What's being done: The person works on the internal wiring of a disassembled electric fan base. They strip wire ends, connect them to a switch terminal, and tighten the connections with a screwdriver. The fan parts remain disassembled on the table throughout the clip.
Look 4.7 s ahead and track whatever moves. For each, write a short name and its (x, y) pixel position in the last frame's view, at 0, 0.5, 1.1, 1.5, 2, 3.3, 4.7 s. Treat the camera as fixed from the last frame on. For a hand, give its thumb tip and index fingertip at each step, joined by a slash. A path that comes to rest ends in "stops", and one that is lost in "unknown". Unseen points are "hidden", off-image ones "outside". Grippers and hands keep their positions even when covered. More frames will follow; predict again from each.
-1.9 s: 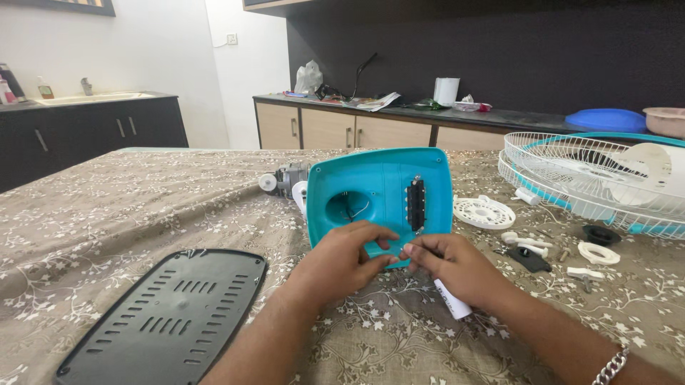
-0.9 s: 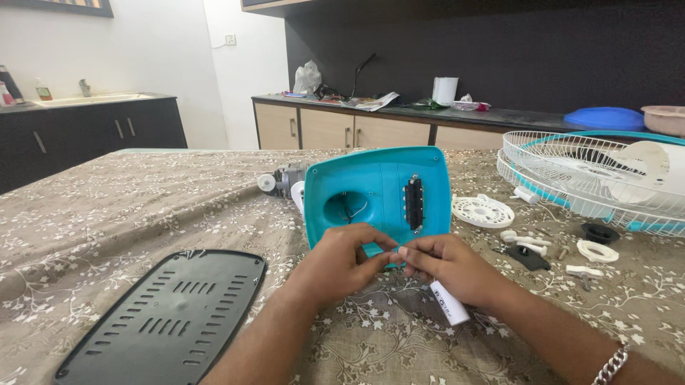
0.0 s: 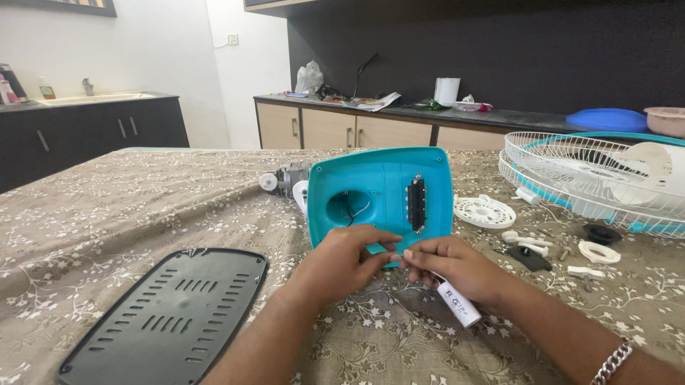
white cylindrical capacitor with wire leads: (459, 304) (451, 297) (460, 300) (449, 295) (454, 299) (398, 260) hidden
left hand: (392, 258)/(397, 240) (396, 253)/(392, 264) (396, 252)/(399, 247) (397, 248)/(398, 254) (396, 258)/(395, 252) (421, 268)/(402, 249) (398, 276)/(405, 275)
right hand: (409, 254)/(403, 270) (410, 262)/(402, 254) (413, 253)/(405, 263) (412, 258)/(407, 247) (411, 256)/(403, 262) (421, 235)/(426, 231) (486, 193)/(478, 199)

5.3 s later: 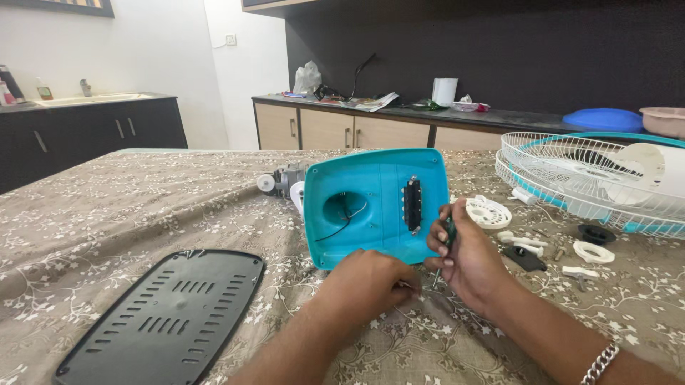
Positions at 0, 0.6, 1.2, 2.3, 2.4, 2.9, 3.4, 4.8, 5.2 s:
green-handled screwdriver: (448, 237) (450, 241) (451, 238) (446, 241) (443, 244) (448, 244) (446, 237) (437, 249) (440, 237)
right hand: (465, 197)/(443, 221) (466, 205)/(447, 232) (465, 203)/(451, 243) (455, 210)/(442, 239) (454, 210)/(441, 237) (461, 205)/(448, 222) (447, 211)/(448, 246) (433, 222)/(439, 256) (442, 215)/(441, 246)

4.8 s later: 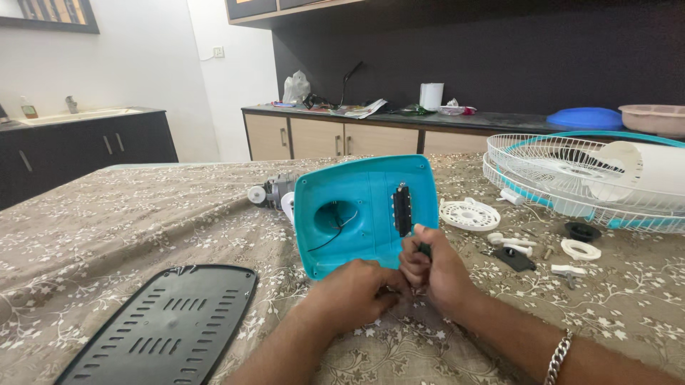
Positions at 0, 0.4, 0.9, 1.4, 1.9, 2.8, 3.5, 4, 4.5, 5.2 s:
green-handled screwdriver: (425, 252) (428, 240) (443, 243) (439, 244) (424, 252) (441, 243) (432, 250) stops
right hand: (420, 226)/(428, 260) (429, 219)/(429, 250) (445, 219)/(444, 254) (440, 220)/(441, 255) (423, 226)/(428, 262) (442, 221)/(442, 256) (432, 224)/(433, 259) (436, 226)/(436, 260) stops

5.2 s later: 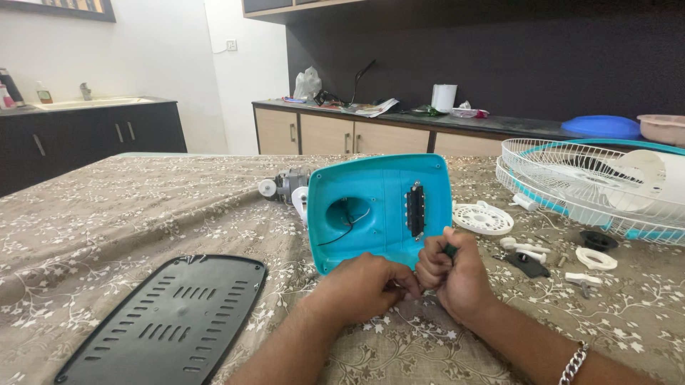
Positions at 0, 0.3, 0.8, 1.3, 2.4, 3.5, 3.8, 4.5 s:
green-handled screwdriver: (449, 251) (451, 250) (448, 251) (451, 249) (431, 243) (464, 240) (463, 240) (452, 242)
left hand: (400, 299)/(413, 296) (399, 298)/(413, 295) (400, 299)/(412, 298) (399, 296)/(409, 295) (405, 308)/(398, 261) (410, 298)/(405, 270) (414, 296)/(400, 267) (413, 299)/(412, 279)
right hand: (452, 229)/(451, 263) (452, 228)/(453, 262) (450, 228)/(450, 263) (453, 226)/(453, 260) (433, 220)/(434, 255) (467, 213)/(464, 253) (466, 214)/(463, 254) (453, 218)/(452, 253)

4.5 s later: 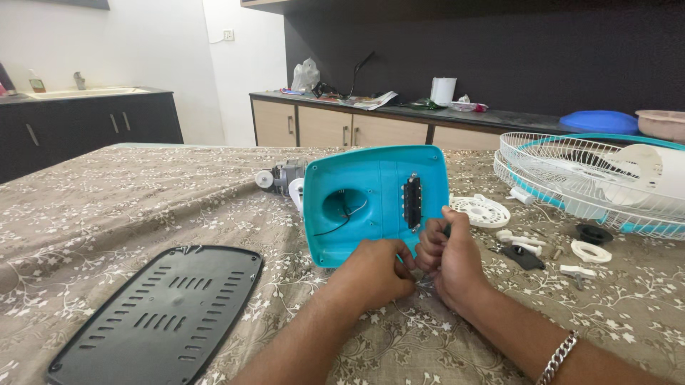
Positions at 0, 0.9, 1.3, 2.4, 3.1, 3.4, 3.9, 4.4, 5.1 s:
green-handled screwdriver: (446, 232) (443, 236) (443, 237) (447, 234) (439, 234) (428, 235) (445, 231) (450, 231) (440, 234)
right hand: (448, 208)/(446, 242) (443, 212)/(443, 247) (443, 213)/(443, 249) (448, 210)/(448, 246) (440, 211)/(440, 246) (428, 211)/(432, 247) (447, 208)/(444, 242) (452, 208)/(448, 242) (439, 211)/(440, 245)

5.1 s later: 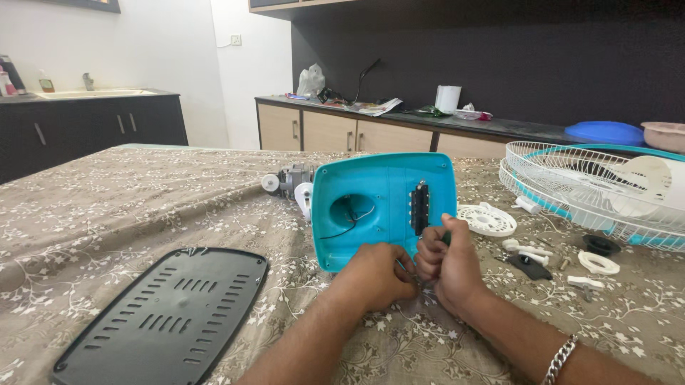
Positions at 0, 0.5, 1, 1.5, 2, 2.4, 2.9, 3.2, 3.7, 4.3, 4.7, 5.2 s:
green-handled screwdriver: (446, 240) (442, 243) (447, 243) (441, 241) (437, 241) (449, 238) (469, 227) (443, 250) (454, 245) (467, 230) (452, 240) (453, 243)
left hand: (409, 294)/(405, 276) (407, 290)/(406, 274) (408, 293)/(405, 271) (409, 291)/(405, 274) (404, 290)/(402, 272) (405, 286)/(408, 262) (404, 258)/(393, 238) (398, 245)/(387, 231) (408, 263)/(400, 235) (407, 289)/(412, 259) (405, 291)/(409, 261) (409, 294)/(410, 259)
right hand: (446, 217)/(447, 251) (443, 221)/(445, 256) (449, 220)/(447, 254) (443, 218)/(443, 253) (438, 216)/(439, 253) (450, 212)/(447, 249) (442, 221)/(438, 228) (416, 255)/(413, 249) (433, 242)/(420, 242) (471, 211)/(469, 245) (453, 221)/(452, 253) (454, 223)/(453, 255)

